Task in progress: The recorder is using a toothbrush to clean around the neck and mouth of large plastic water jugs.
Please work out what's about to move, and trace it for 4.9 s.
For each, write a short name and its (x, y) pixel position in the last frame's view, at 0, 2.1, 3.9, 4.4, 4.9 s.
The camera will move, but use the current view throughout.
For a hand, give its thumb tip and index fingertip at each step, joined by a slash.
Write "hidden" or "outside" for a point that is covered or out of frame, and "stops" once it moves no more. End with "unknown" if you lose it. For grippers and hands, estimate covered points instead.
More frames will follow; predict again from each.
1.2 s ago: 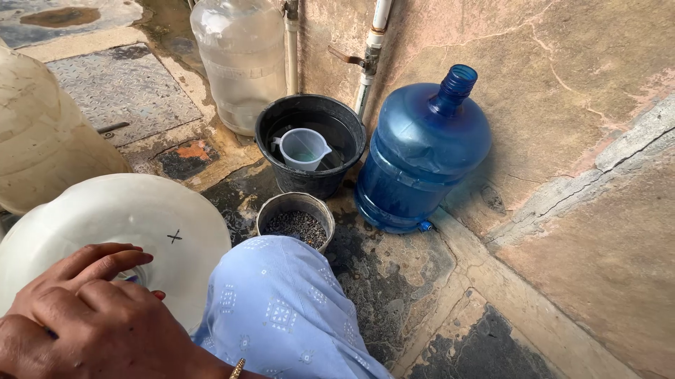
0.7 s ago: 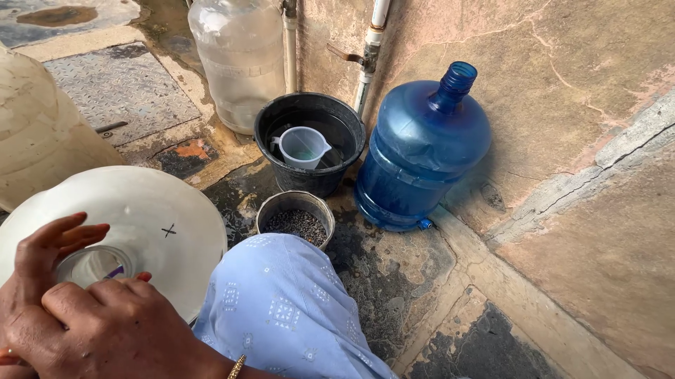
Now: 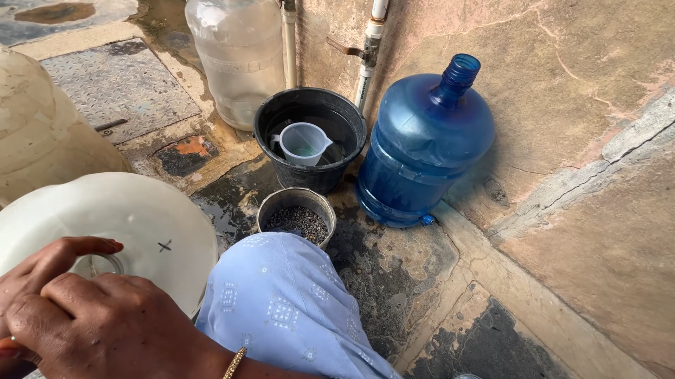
white plastic water jug marked with an X: (108, 256) (131, 263) (124, 258) (126, 265) (130, 268)
left hand: (75, 265)/(103, 241) (127, 284)/(119, 237) (121, 273)/(107, 237) (129, 276)/(118, 238) (140, 273)/(129, 240)

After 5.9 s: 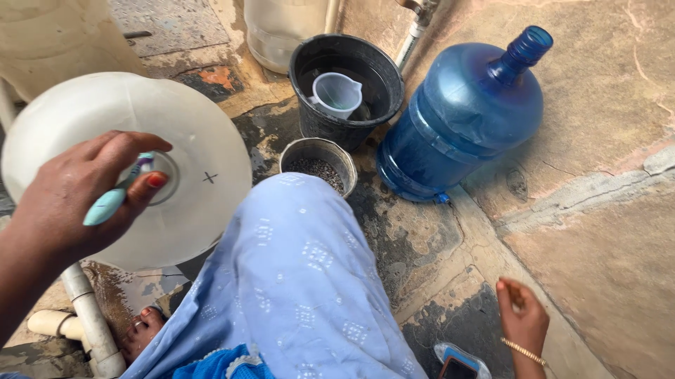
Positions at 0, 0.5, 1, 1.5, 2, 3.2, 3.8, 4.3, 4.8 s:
teal and purple toothbrush: (119, 191) (132, 180) (105, 173) (65, 162) (69, 179) (85, 140) (73, 162) (103, 156) (106, 156)
white plastic water jug marked with an X: (129, 171) (83, 176) (73, 172) (80, 175) (64, 166) (66, 170) (81, 170) stops
left hand: (162, 172)/(153, 144) (151, 165)/(141, 137) (146, 174)/(133, 129) (169, 203)/(142, 148) (136, 199)/(115, 127) (139, 152)/(119, 126) (153, 160)/(135, 128) (152, 164)/(131, 128) (155, 172)/(136, 138)
right hand: (493, 285)/(496, 284) (15, 142)/outside (71, 198)/(39, 167) (83, 133)/(79, 137) (94, 174)/(72, 168) (84, 130)/(69, 129) (88, 137)/(86, 145) (104, 161)/(107, 154) (121, 139)/(114, 143)

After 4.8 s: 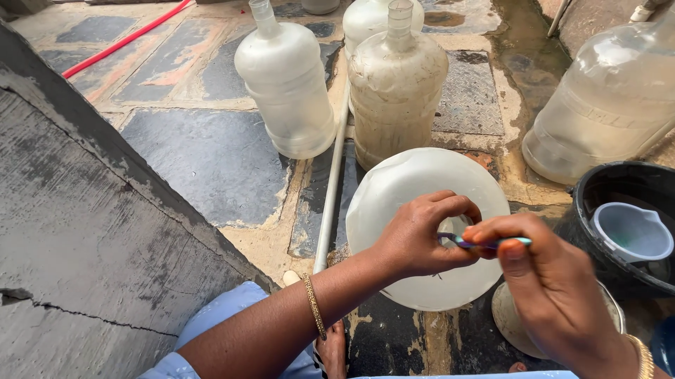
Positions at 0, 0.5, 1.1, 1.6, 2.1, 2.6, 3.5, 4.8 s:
teal and purple toothbrush: (485, 243) (462, 241) (487, 262) (481, 243) (473, 243) (457, 248) (486, 254) (482, 263)
white plastic water jug marked with an X: (427, 228) (425, 230) (434, 232) (438, 222) (447, 222) (427, 226) (425, 230) (433, 231)
left hand: (476, 253)/(474, 222) (481, 253)/(474, 219) (480, 268)/(477, 229) (476, 255)/(484, 186) (473, 253)/(496, 198) (464, 266)/(502, 223) (481, 258)/(483, 226) (468, 267)/(485, 230)
right hand: (513, 242)/(488, 234) (469, 251)/(459, 243) (494, 262)/(482, 263) (494, 250)/(483, 233) (463, 254)/(459, 232) (456, 264)/(453, 246) (489, 264)/(476, 244) (472, 278)/(470, 271)

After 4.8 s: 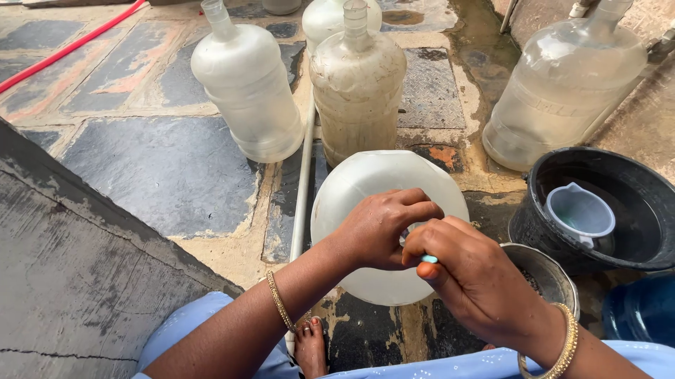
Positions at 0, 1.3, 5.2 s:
white plastic water jug marked with an X: (389, 227) (381, 226) (381, 204)
left hand: (423, 260)/(436, 223) (417, 247)/(426, 221) (420, 217)/(428, 205)
right hand: (414, 273)/(418, 265) (408, 261)/(412, 247) unknown

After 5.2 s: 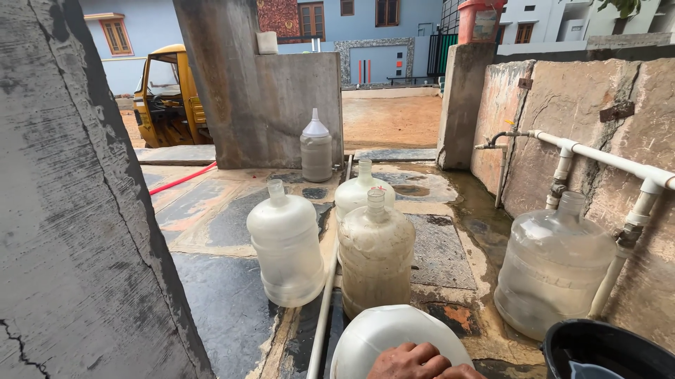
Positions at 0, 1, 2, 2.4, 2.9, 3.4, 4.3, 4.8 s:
white plastic water jug marked with an X: (401, 358) (398, 364) outside (416, 375) (439, 377) outside outside outside
left hand: (438, 375)/(444, 363) outside/(444, 370) outside/(448, 363) outside/(455, 355) outside/(465, 356) outside/(465, 362) outside outside/(456, 378)

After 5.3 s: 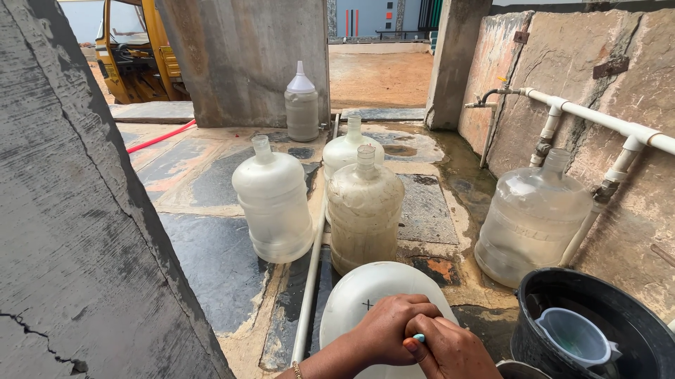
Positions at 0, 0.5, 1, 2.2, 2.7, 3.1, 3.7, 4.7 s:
left hand: (429, 346)/(434, 327) (429, 346)/(435, 326) (428, 345)/(433, 326) (429, 359)/(435, 320) (430, 345)/(432, 315) (426, 345)/(429, 312) (427, 337)/(429, 316) (422, 333)/(426, 312)
right hand: (408, 338)/(413, 336) (408, 339)/(412, 334) (413, 334)/(414, 332) (406, 343)/(413, 327) (413, 339)/(415, 324) (404, 346)/(414, 324) (416, 328)/(418, 317) (413, 324)/(419, 321)

